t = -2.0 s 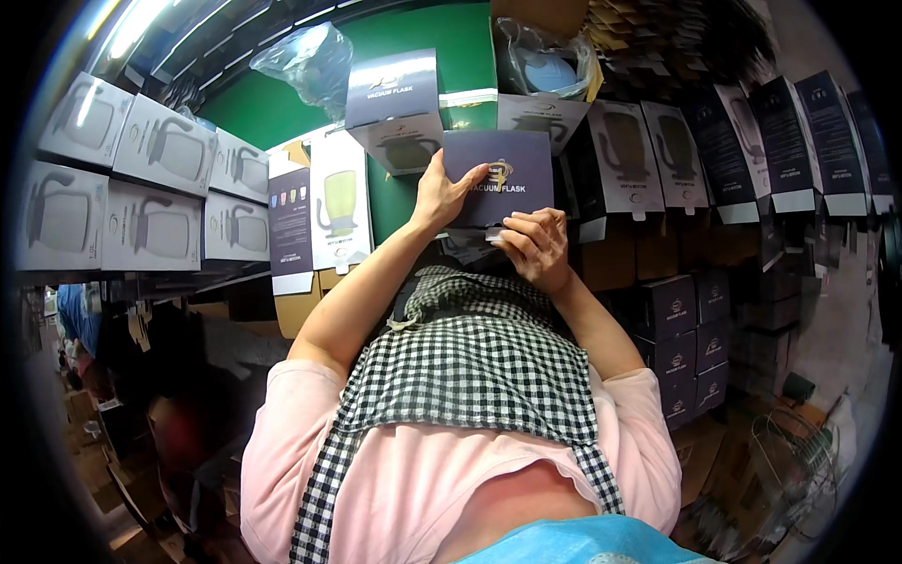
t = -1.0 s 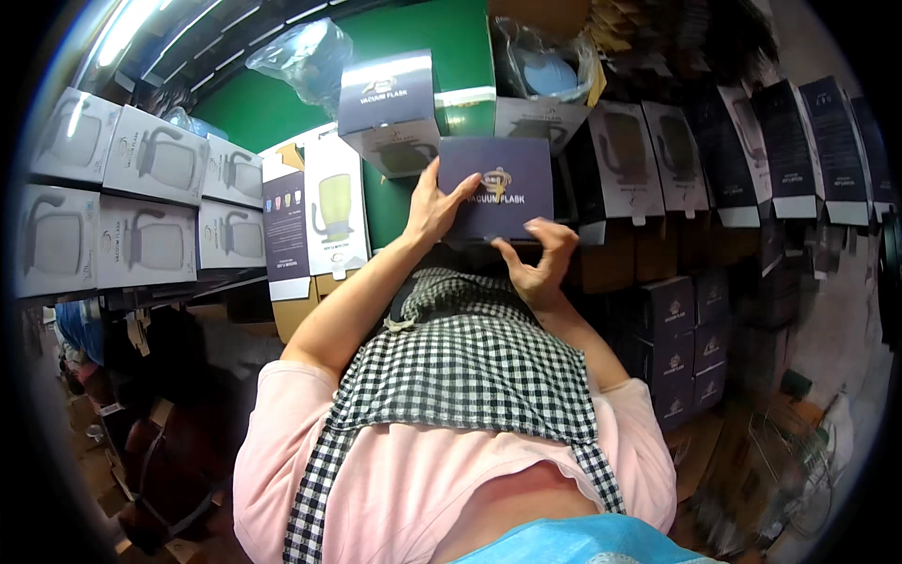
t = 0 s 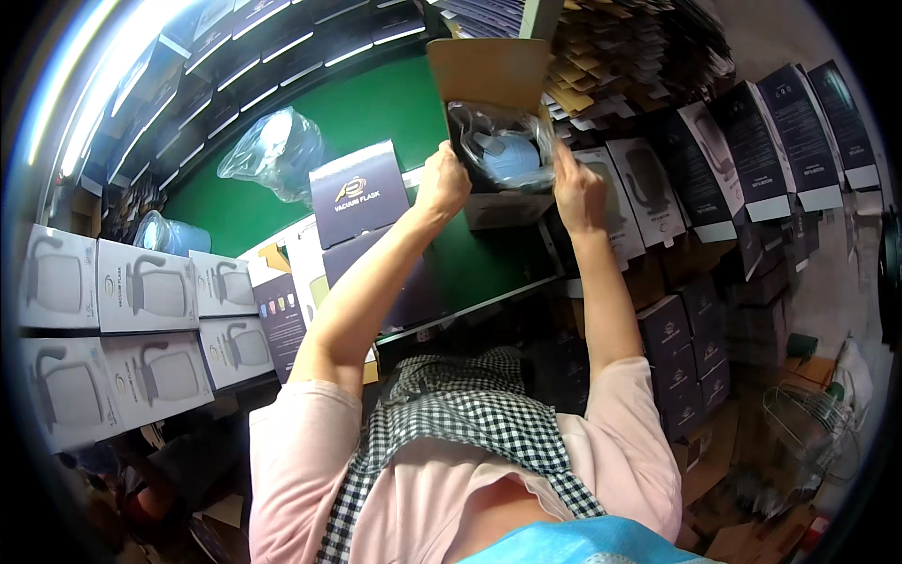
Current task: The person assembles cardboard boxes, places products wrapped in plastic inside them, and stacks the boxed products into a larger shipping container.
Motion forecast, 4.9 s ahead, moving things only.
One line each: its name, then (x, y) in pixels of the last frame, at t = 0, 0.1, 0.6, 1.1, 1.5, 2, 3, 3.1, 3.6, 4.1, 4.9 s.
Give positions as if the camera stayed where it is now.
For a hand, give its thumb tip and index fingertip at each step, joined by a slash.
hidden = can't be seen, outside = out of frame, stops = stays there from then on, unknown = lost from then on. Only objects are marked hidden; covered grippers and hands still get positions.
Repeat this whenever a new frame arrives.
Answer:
purple vacuum flask box: (500, 166) (514, 184) (490, 227) (499, 263) (499, 256) (494, 254) (500, 260) (502, 258) (505, 259) (504, 252) (528, 344)
blue flask in plastic bag: (505, 152) (518, 174) (495, 235) hidden hidden hidden hidden hidden hidden hidden hidden
left hand: (465, 164)/(452, 152) (454, 185)/(451, 173) (512, 260)/(470, 229) (446, 285)/(446, 246) (460, 279)/(457, 257) (463, 310)/(460, 279) (474, 321)/(476, 299) (477, 313)/(477, 292) (502, 302)/(511, 286) (493, 256)/(478, 214) (520, 371)/(469, 307)
right hand: (559, 162)/(563, 143) (578, 171)/(578, 162) (475, 192)/(479, 172) (533, 294)/(530, 256) (532, 280)/(525, 252) (514, 295)/(517, 245) (517, 307)/(515, 302) (521, 307)/(517, 303) (515, 314)/(517, 315) (515, 309)/(513, 295) (561, 386)/(570, 326)

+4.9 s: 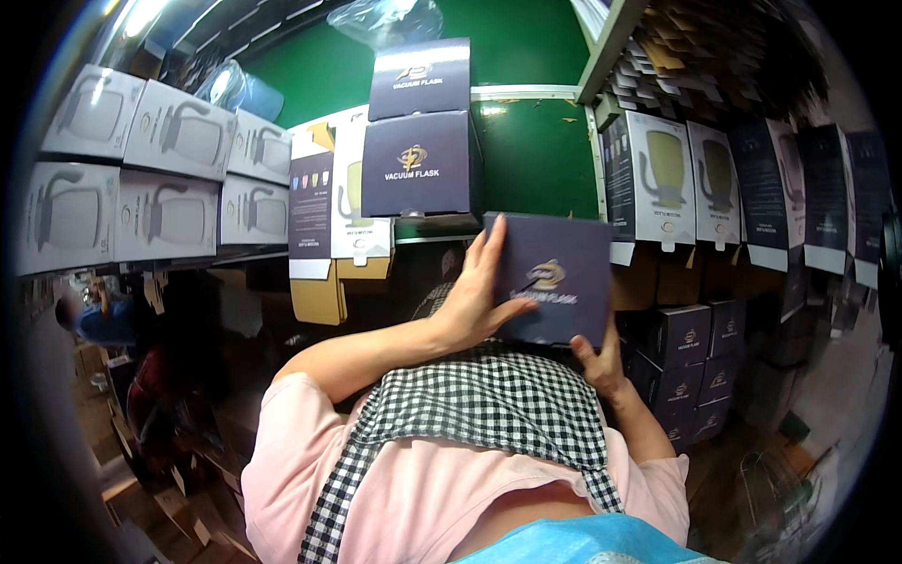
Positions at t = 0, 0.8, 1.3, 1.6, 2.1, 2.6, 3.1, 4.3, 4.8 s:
purple vacuum flask box: (417, 166) (417, 166) (411, 154) (430, 204) (569, 416) (595, 343) hidden hidden hidden
purple vacuum flask box: (419, 79) (419, 79) (419, 79) (413, 92) (577, 365) (598, 299) hidden hidden hidden
purple vacuum flask box: (548, 279) (423, 259) (412, 236) (446, 296) (566, 458) (594, 388) hidden hidden hidden
purple vacuum flask box: (334, 197) (334, 197) (334, 197) (334, 197) (334, 197) (334, 197) (334, 197) (478, 156) (456, 100)
left hand: (530, 305)/(498, 215) (326, 178)/(324, 144) (405, 58)/(419, 50) (386, 82)/(402, 52) (556, 322)/(562, 323) (578, 287)/(589, 299) (410, 256)/(380, 227) (431, 113)/(428, 50) (311, 96)/(332, 80)
right hand: (568, 339)/(598, 282) (459, 289)/(501, 277) (474, 297)/(452, 282) (510, 344)/(502, 324) (574, 468)/(572, 452) (594, 404)/(590, 391) (560, 373)/(558, 370) outside outside

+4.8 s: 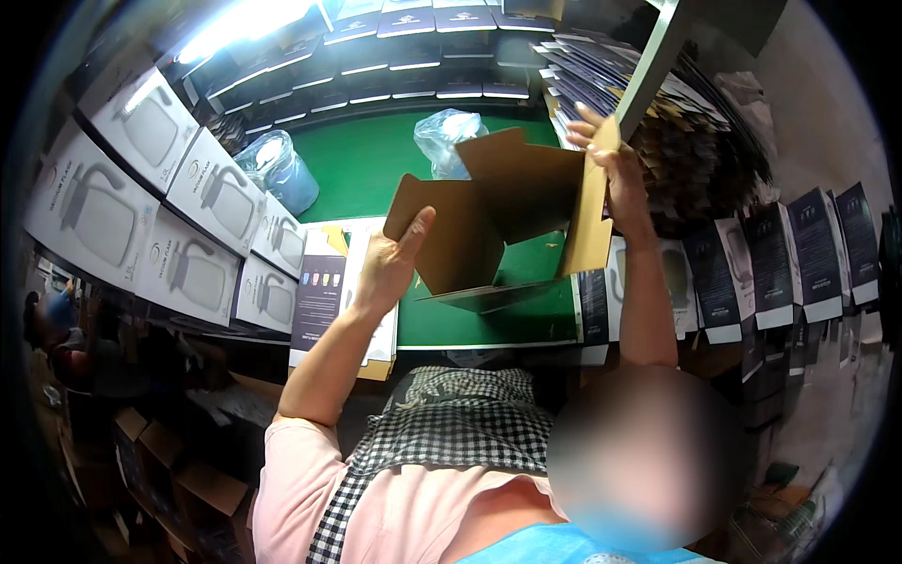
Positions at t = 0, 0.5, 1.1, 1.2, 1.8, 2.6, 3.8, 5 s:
blue flask in plastic bag: (450, 144) (450, 144) (450, 144) (450, 144) (450, 144) (557, 181) (544, 231) hidden
purple vacuum flask box: (503, 226) (450, 248) (443, 243) (444, 244) (555, 223) (540, 287) (536, 254) (532, 255)
left hand: (420, 203)/(420, 191) (413, 195)/(418, 185) (435, 233)/(402, 181) (438, 231)/(407, 179) (457, 185)/(437, 175) (525, 153)/(516, 144) (560, 261)/(555, 226) (491, 277)/(498, 257)
right hand: (603, 146)/(586, 111) (451, 257)/(473, 188) (495, 239)/(500, 233) (496, 244)/(499, 242) (537, 275)/(545, 267) (527, 299)/(521, 288) (609, 203)/(587, 211) (537, 298)/(552, 254)

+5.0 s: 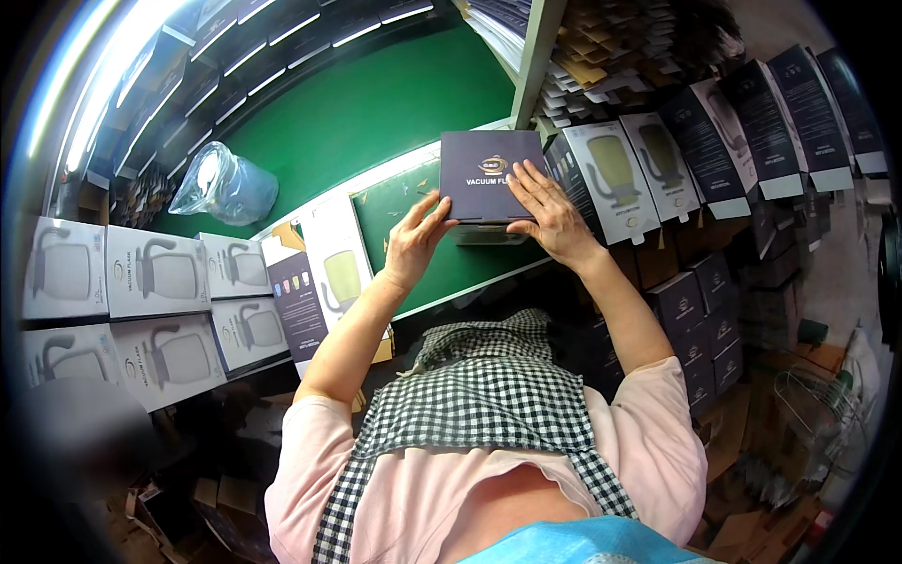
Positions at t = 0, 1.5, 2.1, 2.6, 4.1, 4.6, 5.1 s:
purple vacuum flask box: (492, 180) (492, 180) (488, 150) (479, 92) (475, 75) stops
purple vacuum flask box: (318, 285) (318, 285) (318, 285) (318, 285) (437, 186) (435, 191) (481, 215)
left hand: (452, 224)/(451, 201) (464, 175)/(455, 158) (463, 157)/(448, 144) (406, 220)/(360, 211) (403, 227)/(379, 174) (294, 176)/(342, 144) (374, 184)/(396, 164)
right hand: (511, 231)/(512, 178) (485, 233)/(484, 206) (516, 167)/(539, 142) (525, 93)/(543, 97) (406, 14)/(406, 23) (404, 150)/(398, 43) (465, 226)/(461, 192)

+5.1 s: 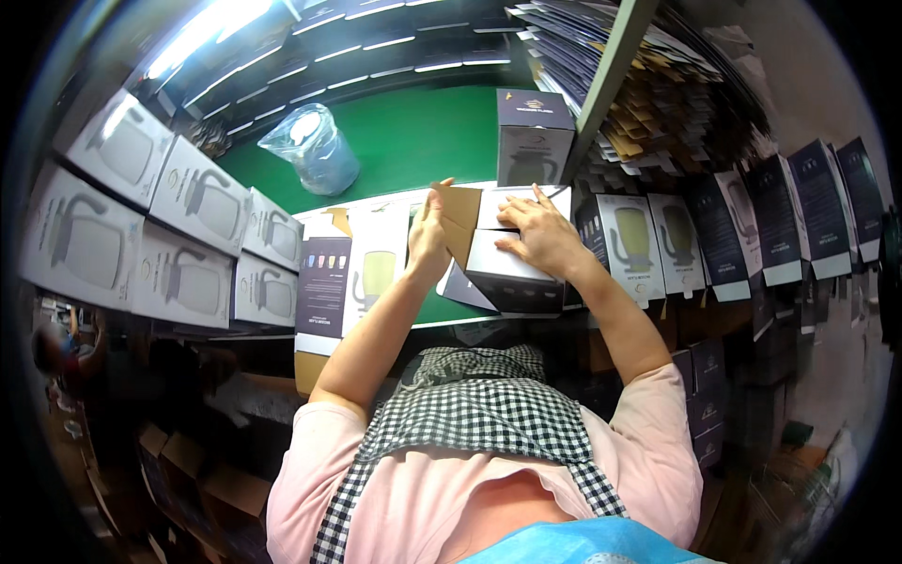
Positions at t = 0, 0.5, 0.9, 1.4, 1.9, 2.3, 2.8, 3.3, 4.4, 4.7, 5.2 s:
blue flask in plastic bag: (314, 149) (314, 149) (314, 149) (331, 146) (541, 171) (499, 205) (501, 197) hidden hidden hidden hidden
purple vacuum flask box: (510, 247) (527, 242) (514, 204) (526, 209) (499, 266) (489, 222) (497, 223) (502, 221) (500, 227) (502, 231) (496, 226)
left hand: (431, 190)/(451, 181) (515, 239)/(494, 186) (346, 201)/(325, 198) (311, 133)/(304, 134) (513, 148)/(495, 145) (477, 224)/(471, 199) (529, 216)/(515, 183) (460, 226)/(457, 192) (469, 241)/(460, 208) (477, 245)/(465, 206) (469, 255)/(457, 198)
right hand: (497, 248)/(500, 220) (577, 249)/(572, 252) (544, 267)/(571, 236) (525, 269)/(514, 250) (510, 288)/(505, 270) (536, 261)/(576, 201) (541, 196)/(548, 170) (542, 244)/(531, 215) (499, 265)/(507, 224) (494, 272)/(506, 222) (509, 280)/(509, 234)

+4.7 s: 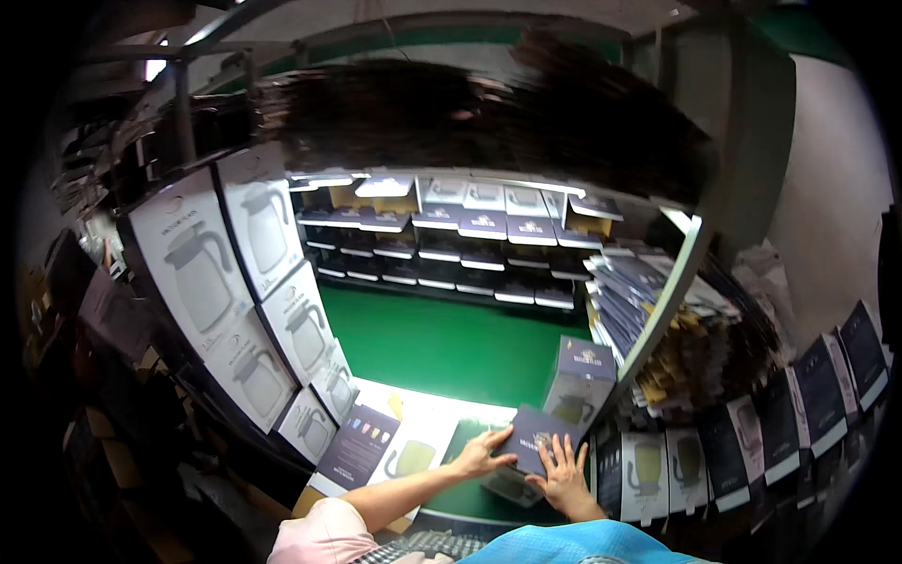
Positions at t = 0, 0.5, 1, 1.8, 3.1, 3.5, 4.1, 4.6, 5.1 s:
purple vacuum flask box: (536, 451) (534, 445) (531, 448) (530, 446) (570, 426) (582, 423) stops
purple vacuum flask box: (383, 448) (383, 448) (383, 448) (383, 448) (383, 448) (385, 450) (397, 404) (523, 407) (501, 420)
left hand: (513, 458)/(510, 426) (505, 465)/(507, 418) (506, 456)/(503, 421) (514, 428)/(504, 412) (555, 425)/(538, 408) (460, 470)/(433, 444) (317, 380)/(324, 386) (481, 397)/(491, 379) (427, 367)/(451, 363)
right hand: (522, 481)/(541, 444) (536, 489)/(543, 453) (524, 497)/(536, 456) (514, 478)/(517, 465) (588, 436)/(600, 429) (598, 432)/(618, 418) (548, 382)/(535, 376) (523, 329)/(517, 335) (511, 374)/(514, 337)

